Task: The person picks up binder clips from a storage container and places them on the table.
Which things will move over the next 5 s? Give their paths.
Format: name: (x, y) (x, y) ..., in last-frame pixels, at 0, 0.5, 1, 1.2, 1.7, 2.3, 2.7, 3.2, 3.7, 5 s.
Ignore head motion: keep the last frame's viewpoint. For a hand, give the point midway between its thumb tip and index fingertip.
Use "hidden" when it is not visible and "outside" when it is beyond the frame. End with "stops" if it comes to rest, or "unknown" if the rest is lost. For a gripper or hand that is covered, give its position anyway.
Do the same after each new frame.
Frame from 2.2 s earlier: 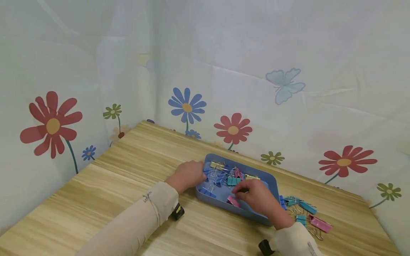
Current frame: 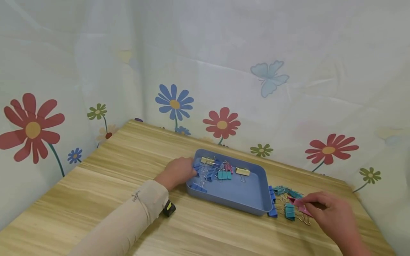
pink binder clip: (303, 208) (286, 218) (283, 223) stops
right hand: (302, 201) (294, 217) (288, 224) (288, 224) (289, 225) (287, 222) (280, 211) (272, 194) (268, 185) (251, 165)

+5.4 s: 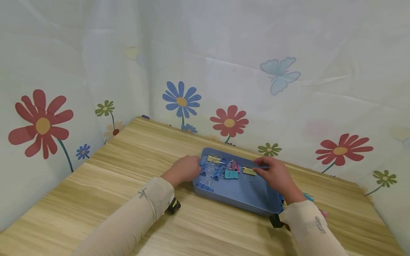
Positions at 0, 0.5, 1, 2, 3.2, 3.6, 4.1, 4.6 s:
yellow binder clip: (249, 171) (248, 170) (247, 171) (259, 167) (283, 171) (280, 180) stops
right hand: (255, 165) (251, 166) (250, 168) (266, 165) (287, 166) (284, 173) stops

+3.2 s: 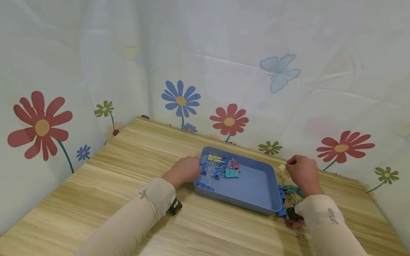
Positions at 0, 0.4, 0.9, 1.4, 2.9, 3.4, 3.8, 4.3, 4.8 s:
yellow binder clip: (284, 170) (281, 179) (280, 180) (280, 179) hidden (283, 178) stops
right hand: (288, 164) (285, 171) (283, 173) (282, 172) (264, 161) (250, 162) (237, 162) (229, 164) (226, 165)

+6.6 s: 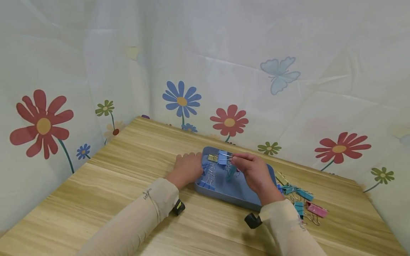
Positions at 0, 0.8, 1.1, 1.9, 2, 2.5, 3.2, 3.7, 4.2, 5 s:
blue binder clip: (223, 158) (238, 167) (247, 178) (269, 207) (270, 210) (278, 221) stops
right hand: (235, 155) (249, 163) (259, 173) (279, 199) (281, 202) (287, 213) stops

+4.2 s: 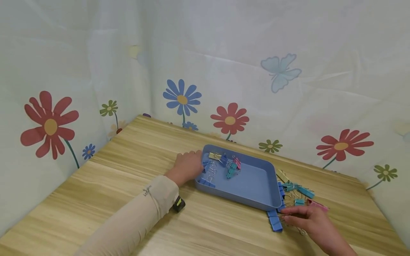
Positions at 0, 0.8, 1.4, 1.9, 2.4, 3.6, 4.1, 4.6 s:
right hand: (283, 211) (283, 212) (290, 204) (283, 185) (275, 174) (249, 163) (245, 167) (241, 170)

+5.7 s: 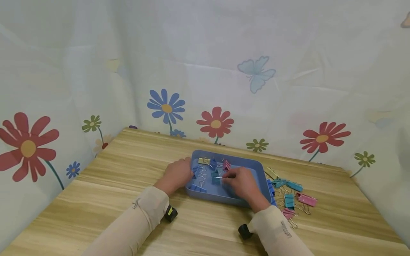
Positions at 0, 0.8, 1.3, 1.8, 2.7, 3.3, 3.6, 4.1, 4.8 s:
teal binder clip: (219, 174) (225, 174) (248, 177) (271, 184) (305, 206) (306, 217) (303, 218) stops
right hand: (225, 177) (233, 173) (255, 175) (280, 182) (311, 199) (313, 208) (310, 208) (310, 208) (316, 203)

